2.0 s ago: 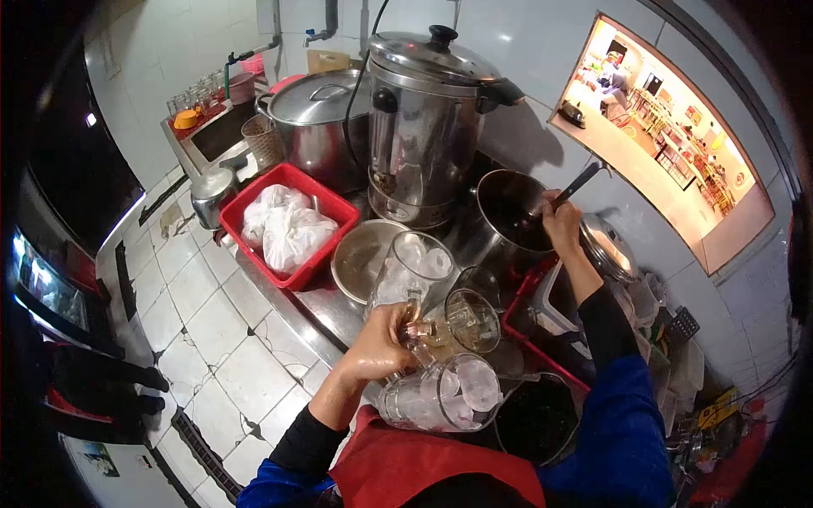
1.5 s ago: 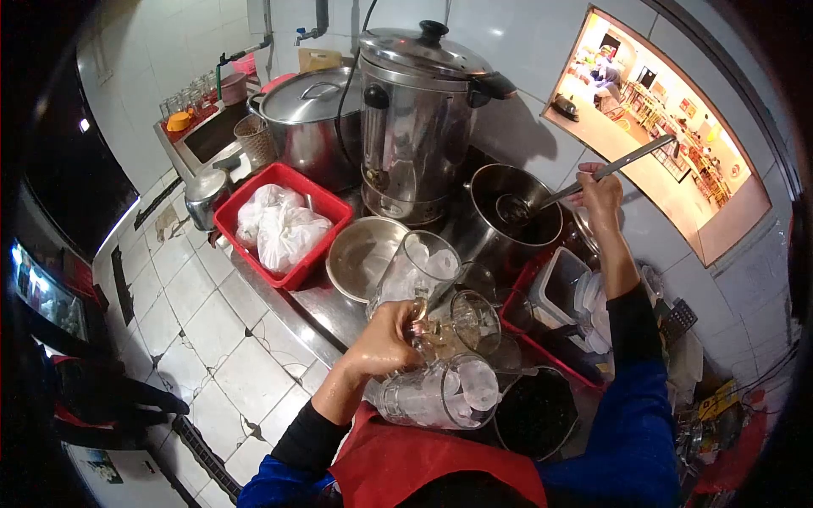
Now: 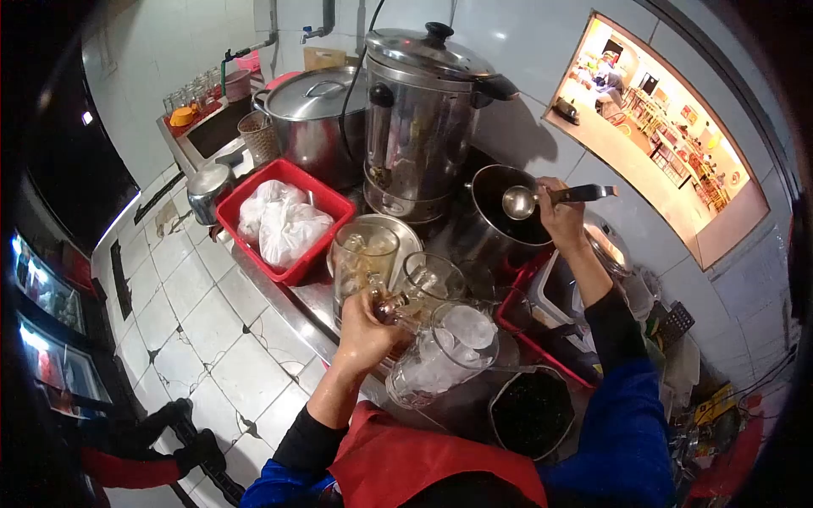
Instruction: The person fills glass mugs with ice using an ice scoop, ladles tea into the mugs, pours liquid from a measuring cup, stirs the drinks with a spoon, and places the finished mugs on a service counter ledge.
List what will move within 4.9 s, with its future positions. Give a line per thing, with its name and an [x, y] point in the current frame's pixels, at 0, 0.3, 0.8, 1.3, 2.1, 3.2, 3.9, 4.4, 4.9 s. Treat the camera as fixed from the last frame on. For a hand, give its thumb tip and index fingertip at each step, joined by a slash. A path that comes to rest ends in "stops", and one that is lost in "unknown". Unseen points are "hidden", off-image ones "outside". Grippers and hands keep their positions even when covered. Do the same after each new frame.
bunch of three glass mugs with ice: [413, 309] [396, 291] [392, 285] [389, 288] [359, 294] [236, 391] [490, 480] [683, 502] [672, 471]
long steel ladle: [553, 197] [542, 201] [566, 197] [571, 188] [459, 333] [446, 272] [451, 266] stops
left hand: [410, 325]/[399, 306] [385, 314]/[376, 289] [380, 303]/[375, 284] [387, 305]/[376, 292] [367, 303]/[355, 294] [250, 404]/[234, 378] [415, 484]/[379, 445] [627, 494]/[643, 477] [628, 469]/[632, 459]
right hand: [544, 188]/[540, 181] [534, 198]/[531, 195] [572, 184]/[569, 182] [580, 165]/[578, 159] [484, 405]/[475, 412] [431, 280]/[434, 277] [625, 421]/[628, 408] [615, 465]/[623, 460] [618, 502]/[633, 480]

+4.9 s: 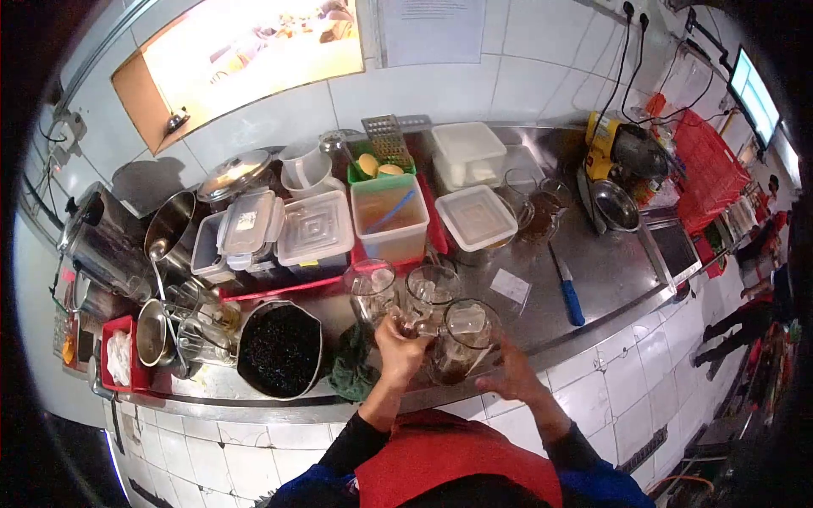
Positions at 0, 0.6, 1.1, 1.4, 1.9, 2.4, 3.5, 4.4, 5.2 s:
bunch of three glass mugs with ice: [426, 311] [422, 298] [419, 293] [387, 307] stops
clear plastic measuring cup: [305, 166] [305, 166] [305, 166] [305, 166] [305, 166] [305, 162] [153, 215] [74, 277] [87, 273]
round steel stockpot lid: [75, 288] [75, 288] [75, 288] [75, 288] [75, 288] [75, 288] [82, 273] [65, 309] [63, 329]
left hand: [432, 330]/[421, 317] [437, 342]/[424, 314] [417, 345]/[405, 330] [385, 354]/[374, 330] [358, 368]/[350, 354] [163, 290]/[161, 300] [80, 273]/[78, 272] [58, 302]/[59, 298] [56, 324]/[56, 320]
right hand: [475, 374]/[489, 328] [493, 312]/[488, 293] [351, 247]/[344, 234] [329, 257]/[338, 228] [366, 312]/[346, 267] [282, 175]/[305, 166] [103, 216]/[113, 215] [59, 284]/[58, 278] [77, 275]/[80, 272]

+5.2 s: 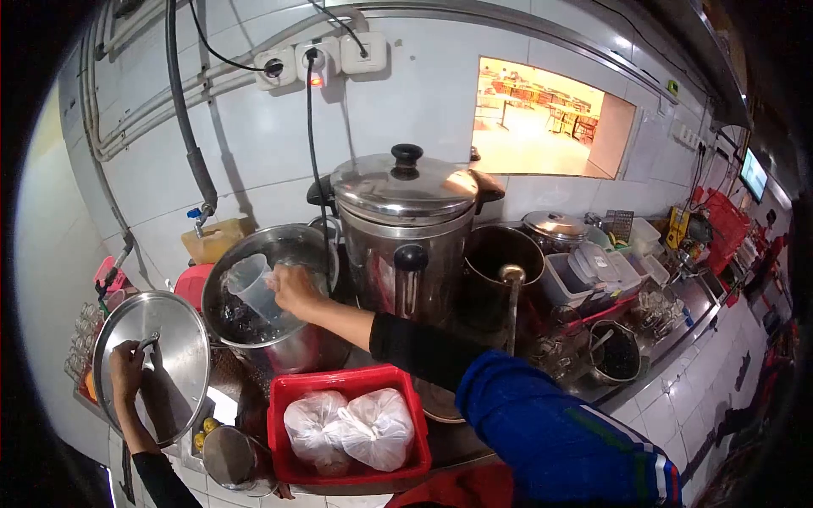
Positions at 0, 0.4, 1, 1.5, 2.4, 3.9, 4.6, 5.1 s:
clear plastic measuring cup: [255, 287] [308, 314] [611, 297] [689, 307] [697, 324] [700, 322] [691, 310] [692, 305]
round steel stockpot lid: [151, 368] [196, 313] [250, 278] [253, 283] [256, 294] [243, 296] [251, 295] [235, 296]
left hand: [139, 355]/[137, 347] [191, 297]/[189, 290] [239, 259]/[236, 252] [271, 272]/[258, 266] [278, 315]/[267, 304] [261, 324]/[250, 323] [267, 321]/[260, 323] [252, 324]/[244, 323]
right hand: [269, 282]/[277, 280] [340, 303]/[350, 301] [638, 312]/[633, 311] [701, 312]/[700, 315] [708, 313]/[709, 319] [713, 310]/[712, 316] [697, 293]/[700, 297] [695, 288]/[698, 290]

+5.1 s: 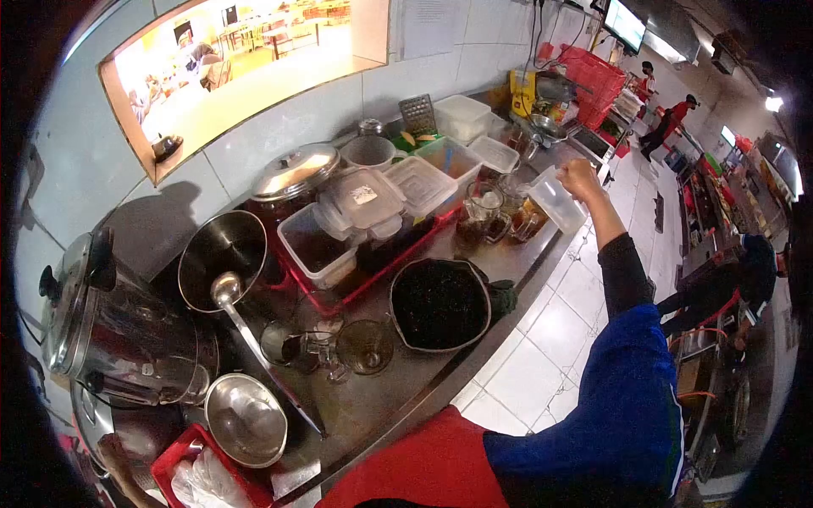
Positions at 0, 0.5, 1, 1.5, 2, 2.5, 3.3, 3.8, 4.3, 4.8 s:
clear plastic measuring cup: [556, 201] [556, 200] [556, 199] [562, 202] [575, 215] [580, 218] [556, 202] [545, 201] [531, 201] [521, 189]
right hand: [556, 175]/[562, 176] [556, 174]/[562, 175] [555, 174]/[563, 177] [574, 177]/[579, 185] [579, 185]/[584, 185] [581, 188]/[588, 193] [569, 177]/[574, 184] [544, 172]/[552, 173] [535, 173]/[543, 179] [518, 169]/[518, 163]

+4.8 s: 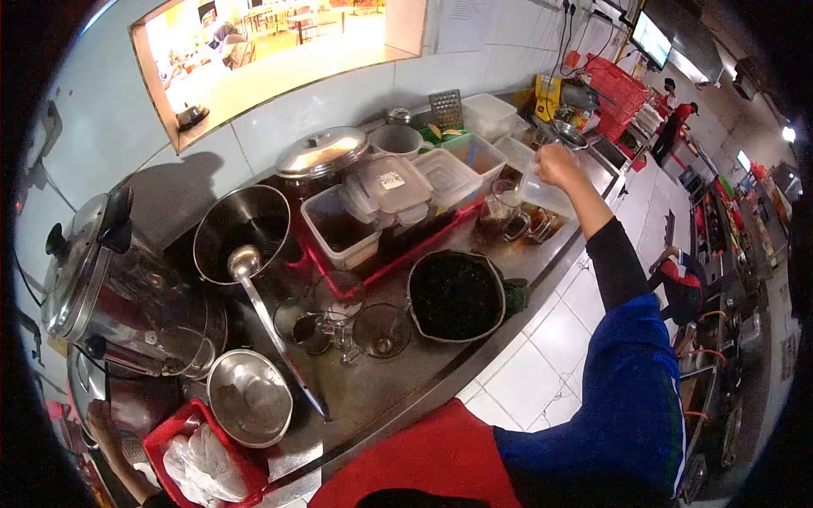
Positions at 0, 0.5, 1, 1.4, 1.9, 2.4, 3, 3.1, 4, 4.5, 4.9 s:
clear plastic measuring cup: [544, 190] [545, 170] [115, 438] [97, 372] [105, 369] [76, 397] [203, 400] [298, 341] [552, 214] stops
round steel stockpot lid: [86, 391] [73, 387] [47, 373] [46, 365] [47, 368] hidden [76, 394] [82, 393] [93, 397] stops
left hand: [103, 403]/[102, 408] [73, 399]/[69, 393] unknown
right hand: [542, 171]/[543, 165] [518, 158]/[521, 157] [119, 457]/[100, 447] [79, 422]/[81, 418] [93, 409]/[96, 408] [71, 398]/[75, 392] [221, 411]/[233, 401] [348, 353]/[360, 346] [564, 196]/[568, 198] stops

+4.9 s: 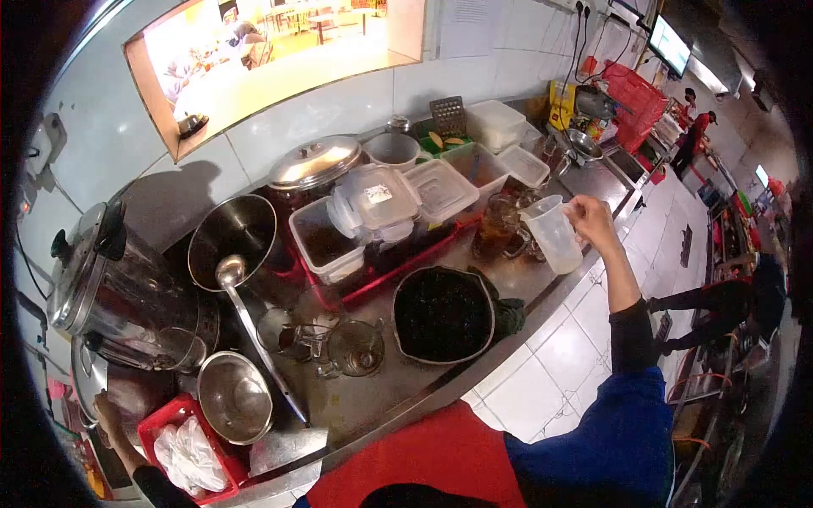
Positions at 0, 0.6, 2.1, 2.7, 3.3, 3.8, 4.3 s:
clear plastic measuring cup: [553, 234] [518, 158] [397, 142] stops
small metal spoon: hidden hidden hidden [477, 160] [538, 184] [512, 208] [510, 207]
left hand: [105, 402]/[101, 392] [113, 401]/[103, 391] [269, 489]/[251, 488] [269, 468]/[254, 471] [265, 424]/[249, 420] [282, 436]/[271, 432] [473, 384]/[471, 369]
right hand: [566, 210]/[571, 212] [550, 141]/[550, 149] [489, 173]/[480, 166] [481, 152]/[480, 147] [540, 172]/[539, 167] [513, 194]/[516, 193] [514, 187]/[515, 186]

